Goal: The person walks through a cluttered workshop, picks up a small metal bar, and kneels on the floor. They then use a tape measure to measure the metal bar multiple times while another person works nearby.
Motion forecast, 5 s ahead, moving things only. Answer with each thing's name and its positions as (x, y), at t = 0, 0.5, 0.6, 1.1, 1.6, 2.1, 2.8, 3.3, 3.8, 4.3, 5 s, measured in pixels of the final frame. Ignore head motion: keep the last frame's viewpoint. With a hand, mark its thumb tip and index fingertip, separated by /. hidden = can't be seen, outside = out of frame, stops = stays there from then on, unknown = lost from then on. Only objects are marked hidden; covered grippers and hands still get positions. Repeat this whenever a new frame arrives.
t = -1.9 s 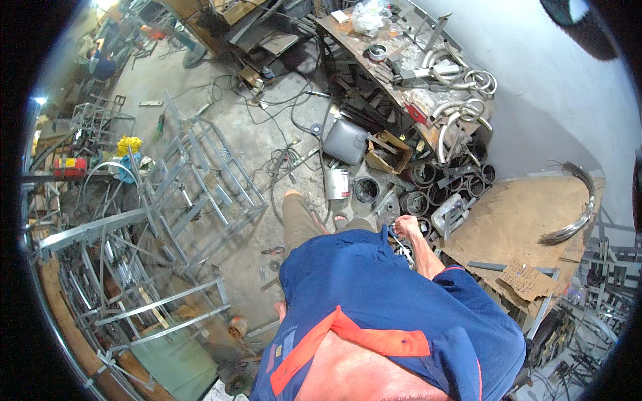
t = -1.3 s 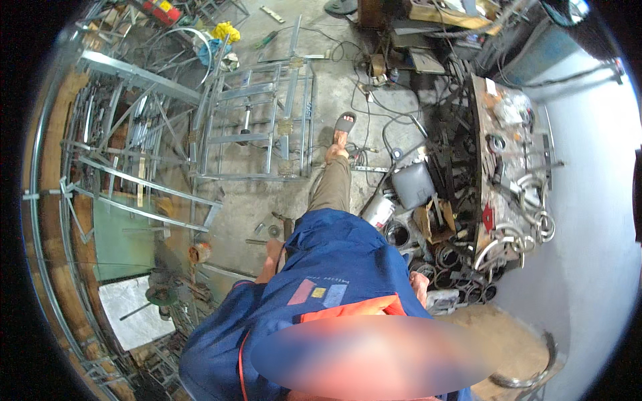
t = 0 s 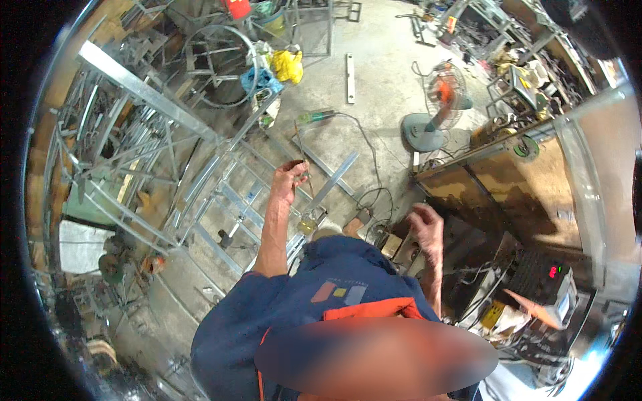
flat dark metal bar: (307, 178) (320, 107) (327, 95) (354, 14) outside outside (404, 14) (401, 24) (403, 17) (400, 17) (397, 21)
left hand: (304, 164)/(304, 161) (323, 111)/(320, 111) (329, 98)/(326, 98) (358, 17)/(353, 18) outside outside (399, 13)/(399, 12) (400, 23)/(400, 25) (403, 17)/(402, 18) (400, 17)/(398, 18) (398, 21)/(396, 21)
right hand: (411, 214)/(413, 207) (555, 64)/(539, 28) (544, 46)/(530, 18) outside (496, 29)/(497, 30) (424, 31)/(425, 36) (424, 16)/(426, 18) (425, 20)/(426, 19) (432, 20)/(434, 20) (423, 23)/(426, 23) (419, 24)/(419, 24)

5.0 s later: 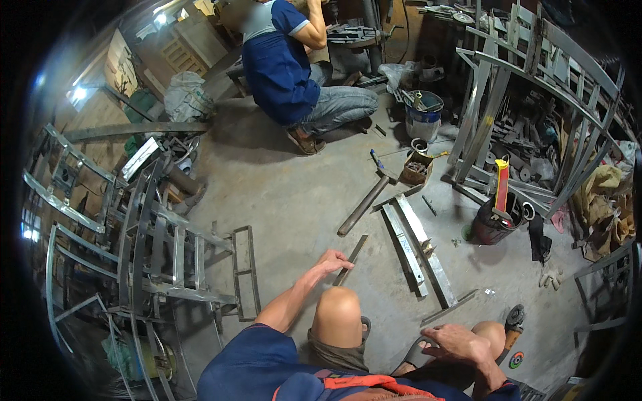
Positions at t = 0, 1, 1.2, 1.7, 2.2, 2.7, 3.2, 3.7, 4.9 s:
flat dark metal bar: (350, 261) (366, 277) (365, 275) (364, 272) (363, 271) (359, 278) (356, 286) (357, 289) (361, 269)
left hand: (353, 267)/(347, 264) (365, 287)/(359, 284) (365, 285)/(359, 284) (363, 283)/(357, 282) (362, 282)/(356, 280) (356, 290)/(351, 286) (350, 297)/(345, 288) (349, 298)/(348, 287) (368, 115)/(360, 87)
right hand: (425, 351)/(425, 333) (439, 285)/(434, 278) (441, 285)/(433, 279) (441, 284)/(437, 276) (439, 284)/(438, 276) (443, 284)/(441, 282) (442, 286)/(444, 285) (444, 287)/(445, 286) (404, 237)/(412, 229)

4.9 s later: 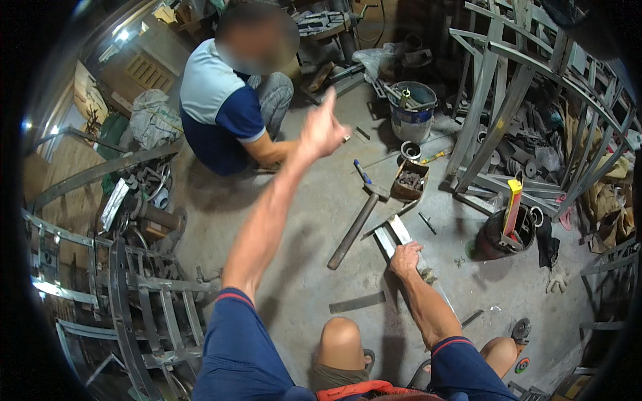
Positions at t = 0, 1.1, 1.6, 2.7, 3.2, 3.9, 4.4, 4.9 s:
small metal angle bracket with holes: hidden (336, 111) (336, 111) (341, 141) (345, 171) (330, 193) (322, 198) (321, 202)
left hand: (344, 135)/(328, 98) (389, 195)/(385, 192) (353, 167)/(350, 171) (339, 152)/(335, 153) (338, 188)/(336, 191) (330, 215)/(334, 217) (325, 224)/(331, 224) (321, 228)/(326, 228)
right hand: (401, 258)/(410, 246) (401, 265)/(414, 249) (401, 266)/(413, 248) (401, 270)/(417, 247) (402, 269)/(417, 247) (396, 272)/(417, 249) stops

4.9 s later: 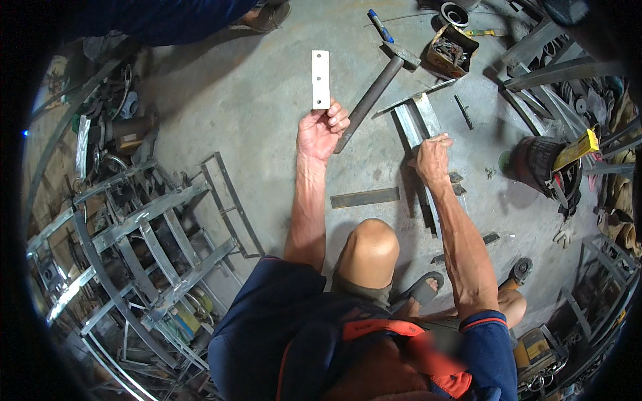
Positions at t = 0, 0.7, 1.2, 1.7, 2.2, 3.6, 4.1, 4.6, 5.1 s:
small metal angle bracket with holes: (320, 80) (327, 88) (336, 86) (342, 82) (336, 74) (332, 67) (357, 60) (355, 73) (359, 78)
left hand: (320, 106)/(326, 106) (317, 106)/(317, 109) (324, 104)/(320, 109) (325, 102)/(321, 109) (331, 101)/(336, 101) (325, 95)/(331, 95) (350, 88)/(352, 88) (341, 86)/(337, 90) (343, 87)/(339, 90)
right hand: (413, 161)/(444, 136) (418, 159)/(445, 136) (415, 158)/(446, 137) (417, 160)/(444, 135) (425, 156)/(441, 135) stops

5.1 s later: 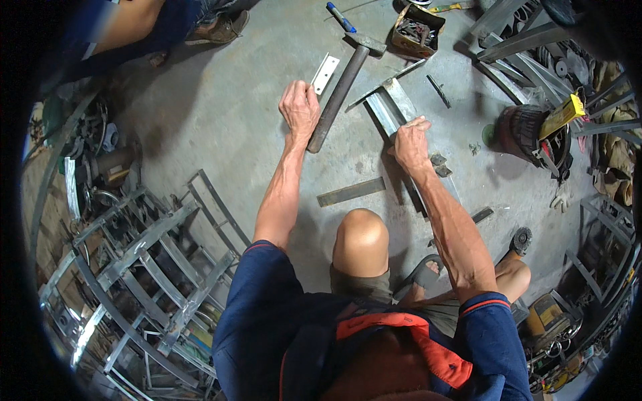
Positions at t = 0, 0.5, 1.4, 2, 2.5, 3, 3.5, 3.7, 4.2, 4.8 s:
left hand: (310, 87)/(307, 90) (311, 90)/(306, 89) (381, 149)/(377, 140) (406, 190)/(399, 184) (405, 187)/(400, 180) unknown
right hand: (405, 139)/(420, 117) (404, 139)/(420, 120) (396, 135)/(408, 120) (397, 133)/(409, 119) (397, 132)/(408, 118) (396, 131)/(406, 118) (396, 133)/(406, 119) (394, 131)/(405, 120) (399, 134)/(409, 120) (401, 136)/(414, 117)

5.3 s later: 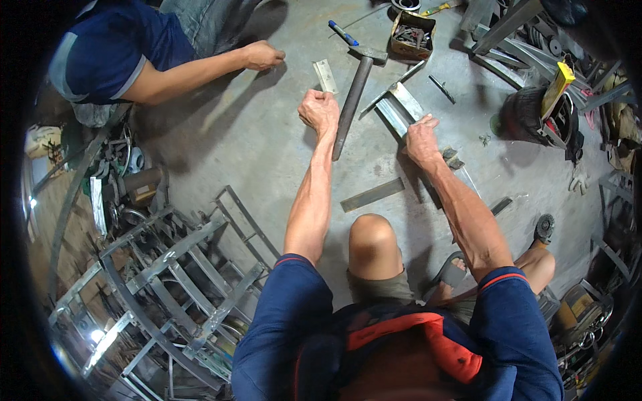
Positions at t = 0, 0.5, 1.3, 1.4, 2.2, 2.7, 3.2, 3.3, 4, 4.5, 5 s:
flat dark metal bar: (372, 194) (372, 194) (372, 194) (372, 194) (372, 194) (372, 194) (372, 194) (375, 194) (375, 195) (375, 199) (382, 203)
left hand: (326, 94)/(324, 98) (326, 96)/(325, 102) (325, 104)/(325, 107) (325, 104)/(324, 106) (324, 98)/(323, 101) (345, 105)/(337, 99) (366, 200)/(359, 185) (362, 210)/(355, 194) (359, 208)/(355, 197) (360, 213)/(354, 206) (367, 222)/(368, 218)

